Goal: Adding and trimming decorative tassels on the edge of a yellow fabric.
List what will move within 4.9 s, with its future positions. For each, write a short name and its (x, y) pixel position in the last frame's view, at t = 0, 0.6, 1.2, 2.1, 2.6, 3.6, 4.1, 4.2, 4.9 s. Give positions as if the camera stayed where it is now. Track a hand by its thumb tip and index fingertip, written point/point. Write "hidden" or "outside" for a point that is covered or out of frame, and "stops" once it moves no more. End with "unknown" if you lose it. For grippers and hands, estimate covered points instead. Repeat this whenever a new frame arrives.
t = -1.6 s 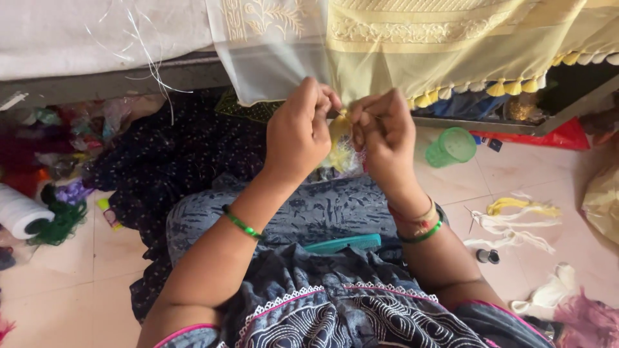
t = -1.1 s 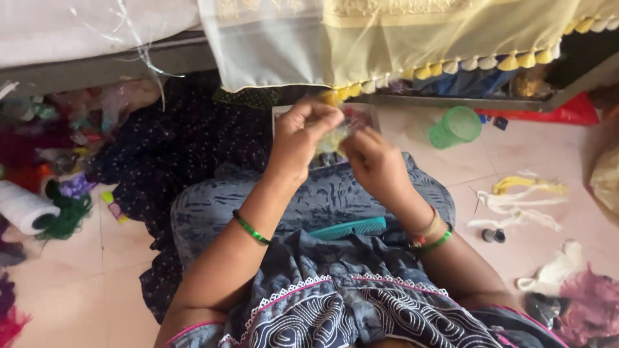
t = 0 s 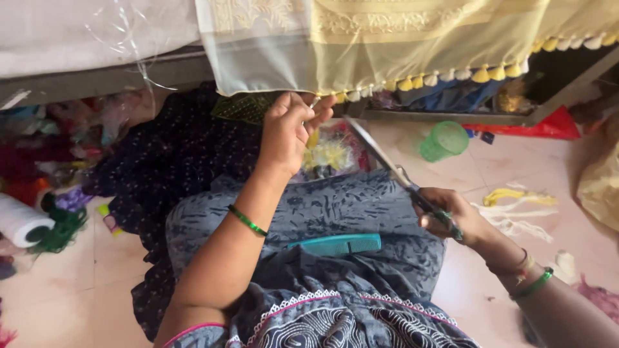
black-handled scissors: (406, 182) (421, 172) (382, 113) (385, 236) (365, 228) stops
yellow thread bundle with needle: (313, 133) (305, 120) (314, 126) (262, 219) (271, 199) (415, 219) stops
yellow fabric with tassels: (397, 43) (387, 48) (393, 39) (368, 50) stops
left hand: (309, 107)/(304, 107) (316, 92)/(311, 82) (318, 107)/(326, 107) (245, 228)/(254, 230) (240, 211)/(250, 208) (231, 150)/(225, 137) (239, 175)/(233, 163) (237, 176)/(231, 164) (255, 180)/(249, 165)
right hand: (416, 223)/(424, 217) (421, 204)/(433, 193) (396, 157)/(414, 122) (401, 244)/(385, 229) (297, 185)/(292, 181) (445, 188)/(451, 183) (460, 213)/(462, 213) (464, 203)/(466, 203) (459, 204)/(461, 205)

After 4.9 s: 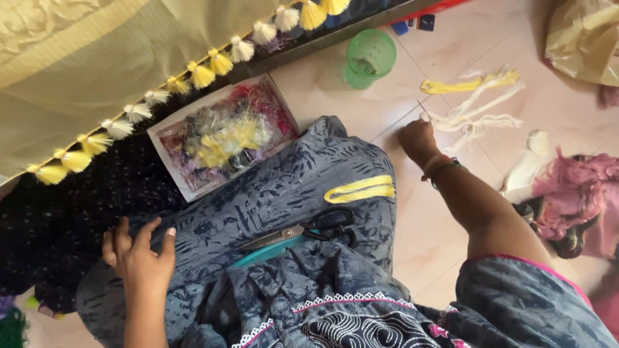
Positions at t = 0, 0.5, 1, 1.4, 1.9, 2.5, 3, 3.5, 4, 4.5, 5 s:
teal comb: (269, 251) (269, 251) (269, 251) (269, 251) (269, 251) (287, 253) (313, 236) (435, 202) (371, 185) (414, 163) (393, 165)
yellow thread bundle with needle: (360, 189) (360, 189) (340, 173) (205, 252) (169, 278) stops
white thread bundle with needle: (471, 104) (455, 125) (431, 155) (439, 162) (250, 224) (77, 295) (117, 264) (269, 206) (331, 182) (330, 191) (326, 190)
left hand: (174, 234)/(159, 223) (203, 224)/(198, 216) (303, 187)/(302, 186) (172, 289)/(166, 286) (229, 253)/(225, 239) (37, 273)/(24, 257) (75, 211)/(77, 199) unknown
right hand: (410, 136)/(413, 136) (460, 94)/(461, 83) (498, 117)/(493, 106) (369, 132)/(366, 128) (232, 260)/(220, 255) (286, 259)/(279, 257) (327, 234)/(313, 225) (438, 215)/(429, 190) (388, 194)/(378, 177) (408, 170)/(412, 162) (400, 174)/(402, 165)

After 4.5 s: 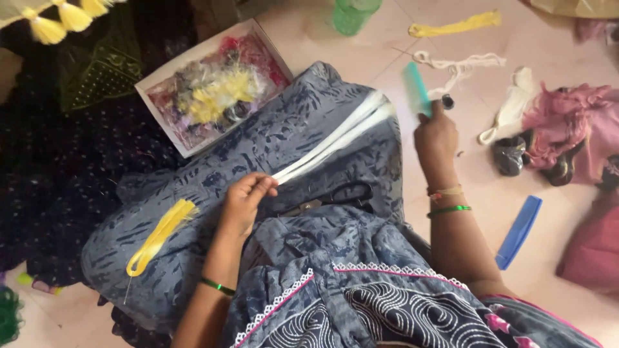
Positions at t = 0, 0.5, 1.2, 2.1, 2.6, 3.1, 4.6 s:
teal comb: (426, 106) (402, 109) (380, 142) (399, 122) (325, 243) (284, 259) (284, 259)
white thread bundle with needle: (334, 141) (329, 141) (329, 151) (323, 150) (338, 164) (315, 116) hidden
yellow fabric with tassels: (53, 12) (53, 12) (53, 12) (53, 12) (53, 12) (53, 12) outside
left hand: (270, 180)/(276, 183) (265, 193)/(271, 195) (263, 198)/(269, 201) (258, 197)/(264, 199) (281, 182)/(281, 176) (291, 166)/(293, 166) (121, 139)/(112, 127)
right hand: (418, 115)/(423, 106) (411, 120)/(413, 109) (401, 144)/(393, 126) (407, 137)/(397, 120) (356, 198)/(342, 174) (380, 12)/(372, 19) (166, 137)/(157, 131)

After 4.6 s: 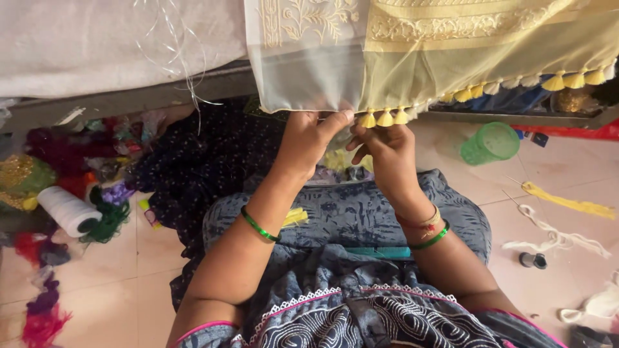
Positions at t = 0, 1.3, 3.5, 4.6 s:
white thread bundle with needle: hidden hidden (438, 195) (348, 131)
yellow fabric with tassels: (430, 53) (451, 35) (438, 65) (459, 33)
left hand: (346, 114)/(346, 106) (359, 117)/(366, 112) (352, 124)/(357, 113) (345, 120)/(351, 118)
right hand: (359, 128)/(355, 123) (369, 113)/(376, 103) outside/(605, 310) (356, 108)/(347, 103)

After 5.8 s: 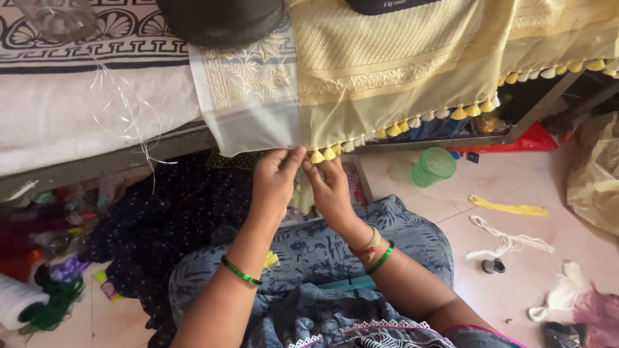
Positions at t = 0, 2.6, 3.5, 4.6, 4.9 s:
yellow fabric with tassels: (382, 75) (370, 60) (363, 80) (367, 87) (363, 84)
left hand: (304, 151)/(310, 156) (324, 147)/(325, 146) (316, 160)/(323, 158) (295, 160)/(302, 159) (291, 162)/(297, 163)
right hand: (306, 164)/(307, 153) (200, 85)/(190, 90) (320, 194)/(320, 192) (475, 143)/(471, 145) (587, 172)/(559, 195)

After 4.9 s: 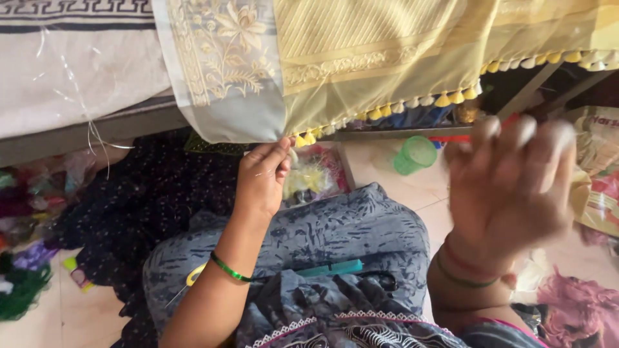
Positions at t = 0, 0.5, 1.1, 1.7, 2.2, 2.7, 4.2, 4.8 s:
white thread bundle with needle: (293, 160) (300, 163) (297, 162) (297, 191) (302, 188) (303, 176) (286, 190) (282, 186)
yellow fabric with tassels: (363, 63) (366, 64) (360, 66) (360, 63) (359, 70) (356, 69) (377, 49) (372, 49)
left hand: (285, 142)/(292, 143) (292, 145)/(298, 145) (285, 143)/(293, 144) (300, 152)/(307, 149) (300, 150)/(306, 149) (295, 144)/(305, 145) (295, 162)/(299, 158) (278, 148)/(275, 143)
right hand: (590, 154)/(561, 176) (339, 188)/(341, 163) (345, 198)/(342, 194) (310, 186)/(290, 160) (304, 189)/(280, 152) (315, 205)/(311, 168) (293, 139)/(292, 135) (277, 130)/(275, 124)

